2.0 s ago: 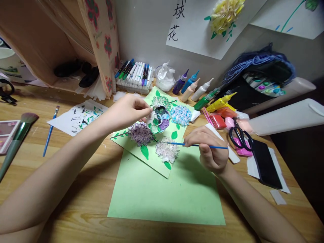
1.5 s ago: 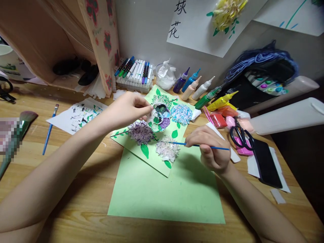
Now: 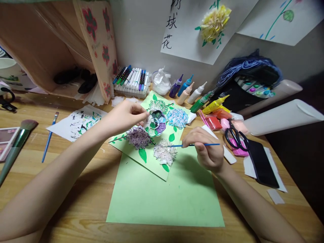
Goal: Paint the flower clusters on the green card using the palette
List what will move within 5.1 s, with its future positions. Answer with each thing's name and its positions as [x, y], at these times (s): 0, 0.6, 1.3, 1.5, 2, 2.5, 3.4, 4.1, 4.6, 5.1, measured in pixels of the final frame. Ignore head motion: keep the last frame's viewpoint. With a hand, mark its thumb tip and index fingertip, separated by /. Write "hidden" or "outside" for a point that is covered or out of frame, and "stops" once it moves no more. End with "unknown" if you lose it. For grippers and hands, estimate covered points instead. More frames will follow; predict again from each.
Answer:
thin blue paintbrush: [193, 145] [195, 142] [196, 138] [197, 139] [199, 138] [194, 138] [205, 137] [203, 134] [208, 138] [197, 142]
right hand: [199, 145]/[185, 150] [200, 138]/[186, 146] [202, 134]/[188, 143] [203, 135]/[189, 144] [204, 134]/[189, 144] [200, 134]/[188, 142] [212, 133]/[194, 140] [215, 131]/[194, 135] [219, 132]/[198, 141] [200, 137]/[186, 146]

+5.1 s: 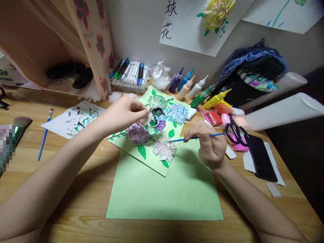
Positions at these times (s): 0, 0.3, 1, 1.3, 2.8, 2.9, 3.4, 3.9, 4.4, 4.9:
thin blue paintbrush: [198, 138] [195, 138] [197, 134] [205, 133] [217, 133] [211, 137] [188, 147] stops
right hand: [201, 133]/[187, 142] [200, 133]/[186, 141] [200, 129]/[189, 138] [216, 125]/[197, 136] [234, 127]/[206, 135] [221, 132]/[198, 141] [190, 146]/[178, 154] stops

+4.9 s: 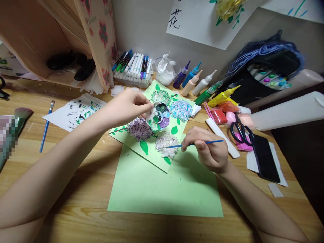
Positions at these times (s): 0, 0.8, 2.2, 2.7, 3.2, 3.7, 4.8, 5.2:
thin blue paintbrush: [194, 144] [194, 145] [211, 128] [209, 128] [226, 129] [204, 141] [198, 142] [199, 142]
right hand: [198, 142]/[184, 150] [197, 143]/[184, 151] [225, 127]/[200, 131] [224, 124]/[199, 131] [249, 123]/[215, 130] [206, 141]/[191, 146] [201, 142]/[187, 148] [201, 142]/[188, 147]

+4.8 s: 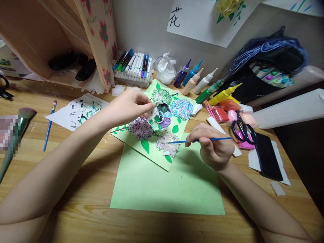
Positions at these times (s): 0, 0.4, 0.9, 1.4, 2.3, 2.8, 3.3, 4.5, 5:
small flower-shaped paint palette: [160, 117] [161, 116] [161, 115] [161, 116] [159, 112] [95, 121] [102, 109] [104, 107] [104, 107]
thin blue paintbrush: [199, 140] [200, 140] [206, 142] [202, 146] [216, 143] [240, 130] [245, 130] outside hidden
green card with flower clusters: [154, 127] [154, 127] [154, 127] [154, 127] [154, 127] [154, 127] [154, 127] [172, 131] [155, 136]
left hand: [154, 108]/[152, 118] [155, 106]/[151, 117] [155, 106]/[151, 116] [156, 106]/[151, 117] [154, 103]/[149, 113] [86, 118]/[83, 122] [96, 107]/[94, 116] [150, 117]/[142, 119] [109, 131]/[104, 136]
right hand: [202, 140]/[188, 146] [202, 140]/[189, 145] [207, 143]/[190, 147] [206, 146]/[190, 151] [220, 143]/[198, 149] [269, 119]/[232, 130] [288, 120]/[235, 130] unknown

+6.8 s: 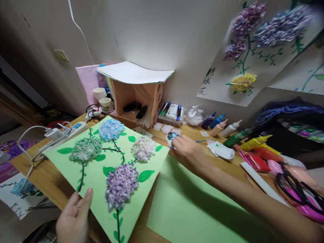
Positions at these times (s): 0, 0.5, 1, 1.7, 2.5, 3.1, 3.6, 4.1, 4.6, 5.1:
small flower-shaped paint palette: [173, 138] [266, 145] [254, 149] [207, 159] [179, 147] [179, 150] [180, 150] [181, 152] stops
thin blue paintbrush: [196, 142] outside [318, 170] [239, 171] [241, 157] [220, 152] [220, 153] [236, 149] [257, 170] [254, 170]
green card with flower clusters: hidden [185, 161] [189, 152] [184, 154] stops
right hand: [173, 146]/[174, 150] [275, 165]/[273, 167] [270, 166]/[268, 167] [219, 175]/[216, 174] [270, 147]/[229, 144] [223, 153]/[212, 155] [222, 154]/[212, 155] [246, 147]/[233, 150] [261, 169]/[254, 168] [255, 169]/[247, 167]

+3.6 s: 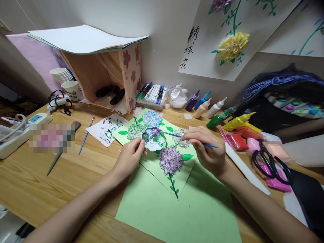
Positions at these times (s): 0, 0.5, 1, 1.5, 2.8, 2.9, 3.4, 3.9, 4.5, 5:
small flower-shaped paint palette: [153, 138] [156, 139] [156, 139] [158, 140] stops
thin blue paintbrush: [189, 140] [211, 132] [232, 151] [229, 151] [233, 152] [233, 152] [231, 152] [236, 155] [227, 153] [228, 155]
left hand: [146, 141]/[142, 153] [148, 142]/[144, 153] [150, 142]/[148, 154] [152, 143]/[150, 154] stops
right hand: [191, 140]/[181, 142] [221, 129]/[208, 133] [235, 150]/[229, 150] [230, 151]/[223, 149] [237, 150]/[228, 151] [239, 151]/[230, 152] [232, 151]/[224, 150] [240, 154]/[231, 152] [228, 153]/[221, 150] [230, 154]/[223, 154]

